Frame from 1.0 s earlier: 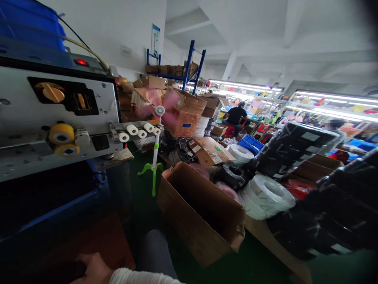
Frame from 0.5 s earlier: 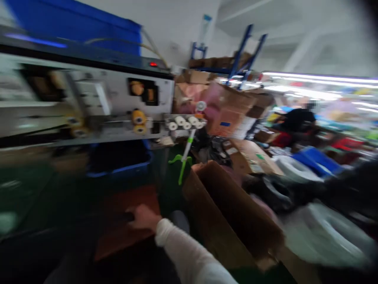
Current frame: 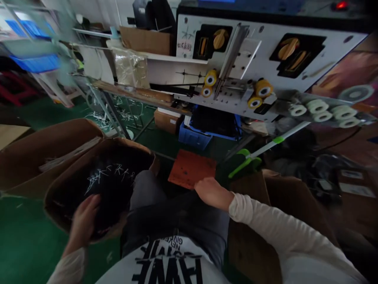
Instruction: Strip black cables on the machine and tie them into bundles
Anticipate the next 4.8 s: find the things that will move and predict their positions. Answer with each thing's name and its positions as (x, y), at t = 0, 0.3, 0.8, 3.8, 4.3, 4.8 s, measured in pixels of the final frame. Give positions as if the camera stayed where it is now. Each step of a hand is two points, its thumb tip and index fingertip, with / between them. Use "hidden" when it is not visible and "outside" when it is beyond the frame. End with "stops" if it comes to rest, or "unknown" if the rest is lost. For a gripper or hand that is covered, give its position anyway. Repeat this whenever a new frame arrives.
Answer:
thick bundle of black cables: (189, 198) (189, 189) (173, 169) (186, 177) (185, 172) (184, 170)
white tie: hidden hidden hidden (205, 186) (182, 183) (182, 184)
left hand: (114, 190)/(118, 188) (198, 194)/(197, 184) (182, 178)/(179, 180) (199, 192)/(191, 195) (193, 181)/(192, 196) (187, 176)/(190, 193)
right hand: (199, 190)/(200, 194) (193, 185)/(195, 188) (178, 166)/(172, 149) (223, 176)/(219, 177) (199, 171)/(196, 172) (182, 183)/(182, 187)

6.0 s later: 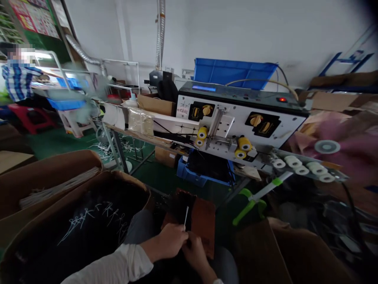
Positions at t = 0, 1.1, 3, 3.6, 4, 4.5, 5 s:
thick bundle of black cables: (179, 213) (186, 214) (179, 222) (182, 209) stops
white tie: (186, 219) (195, 233) (190, 238) (195, 233) (185, 232) (198, 246) (194, 240)
bunch of stripped black cables: (174, 137) (179, 137) (19, 250) (180, 228) (179, 226) (178, 226) (173, 224)
left hand: (184, 241)/(189, 238) (179, 140)/(185, 131) (63, 239)/(54, 255) (185, 244)/(184, 242) (186, 239)/(181, 240) (184, 237)/(181, 236) (176, 234)/(176, 234)
right hand: (183, 241)/(181, 241) (185, 240)/(185, 244) (182, 244)/(184, 248) (187, 241)/(187, 243) (186, 240)/(186, 241) (185, 240)/(186, 245) (191, 238)/(192, 243)

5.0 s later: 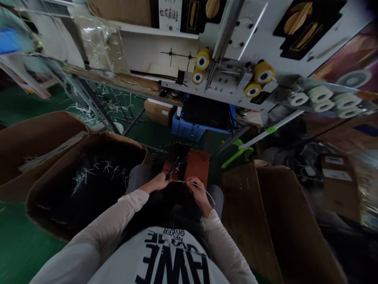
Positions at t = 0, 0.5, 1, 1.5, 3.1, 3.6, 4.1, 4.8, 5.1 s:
thick bundle of black cables: (179, 159) (179, 159) (179, 159) (179, 159) (173, 180) (111, 183) (71, 194) (67, 184) (67, 184)
white tie: (190, 182) (178, 182) (181, 182) (184, 181) (178, 187) (121, 169) (74, 177) hidden hidden
bunch of stripped black cables: (171, 173) (176, 172) (173, 175) (176, 174) (173, 201) (113, 217) (73, 250) (86, 187) (101, 149)
left hand: (174, 180)/(174, 180) (178, 177)/(177, 177) (175, 182)/(175, 182) (180, 181)/(179, 180) (178, 209)/(178, 198) (120, 224)/(125, 212) (77, 223)/(88, 223) (98, 193)/(111, 194) (114, 144)/(131, 141)
right hand: (187, 182)/(188, 185) (178, 182)/(178, 183) (181, 182)/(181, 182) (182, 181)/(180, 181) (172, 166)/(172, 172) (109, 139)/(117, 137) unknown

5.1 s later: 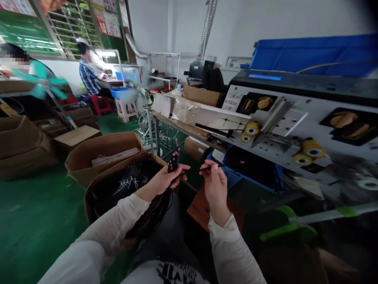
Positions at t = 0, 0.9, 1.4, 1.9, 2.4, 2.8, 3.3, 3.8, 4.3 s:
bunch of stripped black cables: (172, 169) (183, 145) (161, 130) (152, 140) (158, 169) (159, 171) (164, 167) (204, 186) (221, 159)
single black cable: (204, 168) (252, 182) (193, 183) hidden hidden hidden hidden hidden hidden
small bunch of stripped black cables: (214, 131) (214, 131) (214, 131) (214, 131) (214, 131) (211, 128) (208, 179) (217, 184) (236, 153)
left hand: (182, 168)/(188, 169) (196, 147)/(204, 151) (174, 128)/(176, 136) (164, 142)/(167, 146) (169, 170)/(175, 173) (170, 171)/(176, 176) (176, 162)/(183, 165) (216, 174)/(213, 186) (242, 158)/(238, 166)
right hand: (213, 166)/(204, 164) (250, 175)/(256, 147) (191, 188)/(188, 181) (212, 164)/(212, 157) (221, 133)/(222, 135) (225, 127)/(226, 128) (211, 175)/(200, 179) (214, 174)/(208, 182) unknown

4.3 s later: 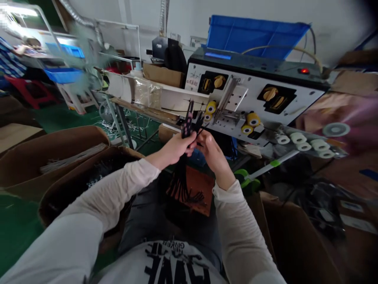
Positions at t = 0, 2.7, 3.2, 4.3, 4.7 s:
bunch of stripped black cables: (185, 138) (187, 197) (182, 180) (182, 174) (183, 174)
left hand: (201, 133)/(200, 141) (198, 205)/(195, 201) (186, 188)/(184, 191) (185, 179)/(185, 185) (187, 180)/(185, 185)

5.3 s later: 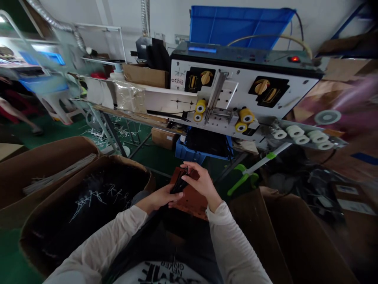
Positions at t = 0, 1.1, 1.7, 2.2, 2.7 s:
bunch of stripped black cables: (178, 185) (179, 187) (173, 186) (151, 187) (142, 187)
left hand: (184, 194)/(179, 195) (188, 193)/(183, 194) (181, 195)/(180, 194) (158, 188)/(160, 195) (149, 189)/(153, 195)
right hand: (183, 177)/(183, 163) (189, 181)/(189, 182) (186, 163)/(187, 153) (176, 120)/(178, 121) (177, 109)/(174, 110)

